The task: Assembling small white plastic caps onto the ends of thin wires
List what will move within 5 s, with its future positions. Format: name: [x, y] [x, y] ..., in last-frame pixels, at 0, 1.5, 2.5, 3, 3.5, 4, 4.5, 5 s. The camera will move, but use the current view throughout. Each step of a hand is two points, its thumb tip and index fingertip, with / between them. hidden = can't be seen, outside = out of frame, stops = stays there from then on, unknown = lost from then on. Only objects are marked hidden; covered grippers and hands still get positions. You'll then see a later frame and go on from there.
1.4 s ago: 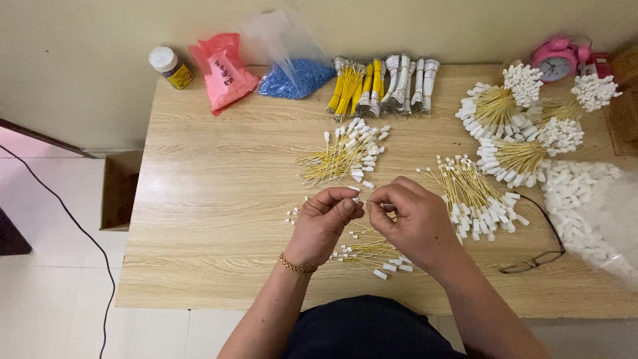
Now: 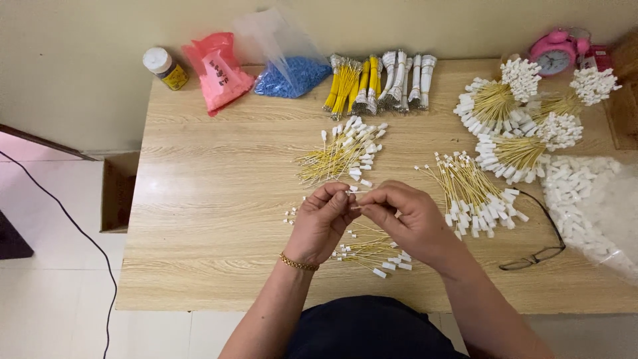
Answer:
yellow wire with white connector: [371, 199] [382, 223] [382, 234] hidden hidden hidden hidden hidden
yellow wire with white connector: [348, 178] [339, 183] [375, 185] [366, 209] [347, 207] [365, 205] [371, 208] [378, 212]
small white plastic cap: [351, 193] [357, 223] [347, 228] hidden hidden hidden hidden hidden
small white plastic cap: hidden hidden hidden hidden hidden [291, 220] [335, 205] [351, 207]
left hand: [342, 193]/[347, 189] [340, 192]/[340, 186] [339, 193]/[339, 193] [346, 212]/[346, 210] [322, 218]/[320, 213] [292, 226]/[288, 224] [335, 206]/[330, 197] [346, 210]/[349, 201]
right hand: [364, 207]/[358, 205] [362, 229]/[365, 224] [405, 185]/[405, 178] [354, 210]/[349, 207] [336, 203]/[335, 202] [350, 208]/[350, 207] [356, 210]/[357, 208] [366, 210]/[367, 212]

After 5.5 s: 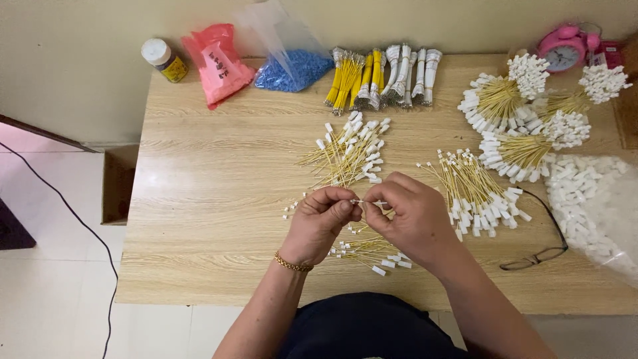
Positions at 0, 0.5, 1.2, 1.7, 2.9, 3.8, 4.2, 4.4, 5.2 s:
bunch of yellow wires capped at both ends: [373, 250] [373, 250] [373, 250] [373, 250] [373, 250] [373, 250] [372, 243] [371, 242] [399, 251]
left hand: [349, 203]/[350, 195] [344, 197]/[346, 191] [343, 197]/[348, 191] [344, 198]/[349, 192] [342, 180]/[343, 166] [332, 187]/[338, 185] [325, 202]/[331, 201] stops
right hand: [369, 201]/[367, 205] [361, 197]/[351, 192] [365, 196]/[368, 200] [364, 196]/[368, 201] [369, 177]/[374, 164] [360, 182]/[361, 167] [374, 267]/[374, 217] [365, 265]/[374, 225] [395, 256]/[396, 249]

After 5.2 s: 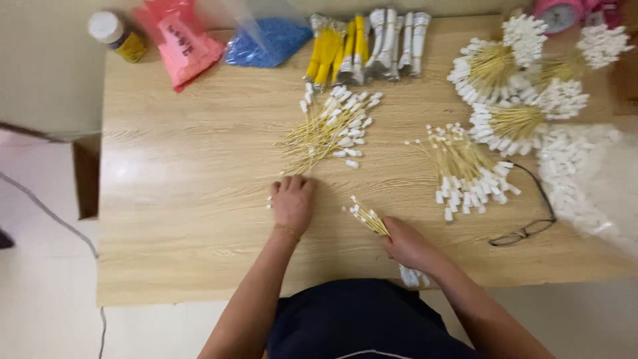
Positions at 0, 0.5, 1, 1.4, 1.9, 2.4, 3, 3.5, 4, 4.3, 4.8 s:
bunch of yellow wires capped at both ends: [387, 233] [460, 150] [456, 140] hidden hidden hidden hidden hidden hidden hidden hidden
small bunch of yellow wires with white connectors: hidden hidden hidden [302, 93] [292, 46] [314, 191] [338, 211] stops
yellow wire with white connector: hidden hidden hidden hidden hidden [327, 168] [326, 166] [311, 177] [359, 179] [388, 178] [363, 214]
left hand: [309, 189]/[311, 189] [293, 163]/[297, 158] [302, 120]/[292, 114] [317, 95]/[300, 87] [296, 50]/[294, 21] [320, 193]/[317, 180] [321, 186]/[323, 181] [317, 171]/[316, 151] [359, 194]/[361, 165] [358, 193]/[360, 186] [341, 216]/[342, 212]
right hand: [383, 239]/[383, 232] [453, 152]/[459, 151] [371, 119]/[374, 103] [325, 150]/[327, 125] [327, 145]/[327, 119] [319, 181]/[320, 173] [304, 149]/[315, 158] [334, 182]/[332, 175] [369, 179]/[364, 165] [417, 179]/[412, 174] [346, 226]/[346, 220]

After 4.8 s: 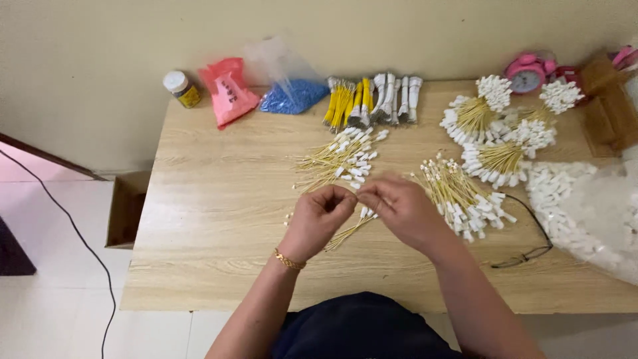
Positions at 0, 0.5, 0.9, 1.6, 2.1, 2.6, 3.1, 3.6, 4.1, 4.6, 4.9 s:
small white plastic cap: hidden hidden [296, 185] [334, 175] [348, 185] stops
left hand: [354, 202]/[354, 201] [326, 217]/[324, 212] [299, 189]/[297, 187] [330, 177]/[337, 170] [341, 186]/[351, 184] [342, 184]/[351, 184] [342, 185]/[348, 184] stops
right hand: [357, 198]/[357, 196] [362, 211]/[361, 211] [355, 197]/[354, 197] [356, 186]/[356, 183] [360, 188]/[363, 191] [358, 185]/[361, 189] [355, 183]/[359, 188] [358, 185]/[359, 190] [349, 184]/[350, 187] [354, 187]/[355, 184] [357, 186]/[359, 186]

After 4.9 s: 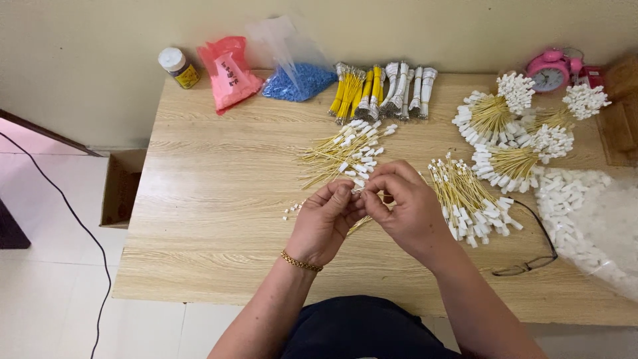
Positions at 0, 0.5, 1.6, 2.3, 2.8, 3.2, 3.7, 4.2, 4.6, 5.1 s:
yellow wire with white connector: [377, 196] [377, 199] [390, 251] [379, 244] stops
yellow wire with white connector: hidden hidden [356, 217] [376, 181] [365, 213] [361, 233] [369, 203] [375, 189] [374, 196] [375, 191]
small white plastic cap: [354, 191] [355, 193] [359, 246] [354, 244] stops
small white plastic cap: hidden hidden hidden hidden hidden hidden [314, 202] [339, 179] [346, 190] [350, 186]
left hand: [344, 188]/[351, 185] [346, 189]/[352, 187] [363, 218]/[356, 216] [354, 197]/[356, 194] [350, 218]/[352, 216] [343, 243]/[343, 244] [320, 205]/[319, 206] [334, 180]/[341, 171] [340, 188]/[348, 181] [341, 186]/[351, 180]
right hand: [366, 193]/[368, 194] [368, 193]/[370, 195] [368, 249]/[369, 242] [389, 180]/[391, 166] [355, 209]/[356, 215] [354, 228]/[353, 230] [358, 206]/[357, 204] [360, 189]/[360, 187] [363, 192]/[367, 192] [367, 184]/[367, 189]

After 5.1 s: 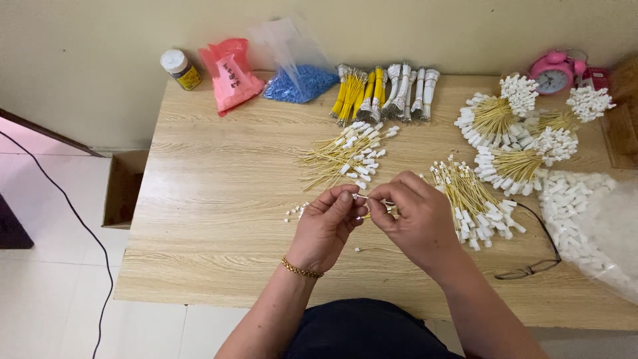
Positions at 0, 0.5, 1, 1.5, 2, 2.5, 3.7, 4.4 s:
yellow wire with white connector: [382, 201] [378, 197] [370, 197] [377, 199] [376, 198] [395, 218] [388, 249] [388, 249]
yellow wire with white connector: [361, 220] [361, 220] [361, 220] [361, 220] [361, 220] [361, 220] [381, 194] [358, 232]
small white plastic cap: [355, 195] [357, 196] [350, 190] [353, 195] [356, 197] [371, 215] [360, 247] [360, 247]
left hand: [346, 194]/[355, 188] [352, 193]/[359, 188] [342, 188]/[350, 184] [346, 192]/[352, 187] [348, 194]/[355, 191] [360, 210]/[358, 200] [351, 211]/[355, 209] [345, 238]/[346, 238]
right hand: [373, 194]/[373, 199] [368, 189]/[368, 198] [361, 197]/[360, 194] [369, 194]/[369, 199] [371, 192]/[370, 199] [380, 218]/[383, 217] [402, 191]/[401, 171] [350, 238]/[347, 239]

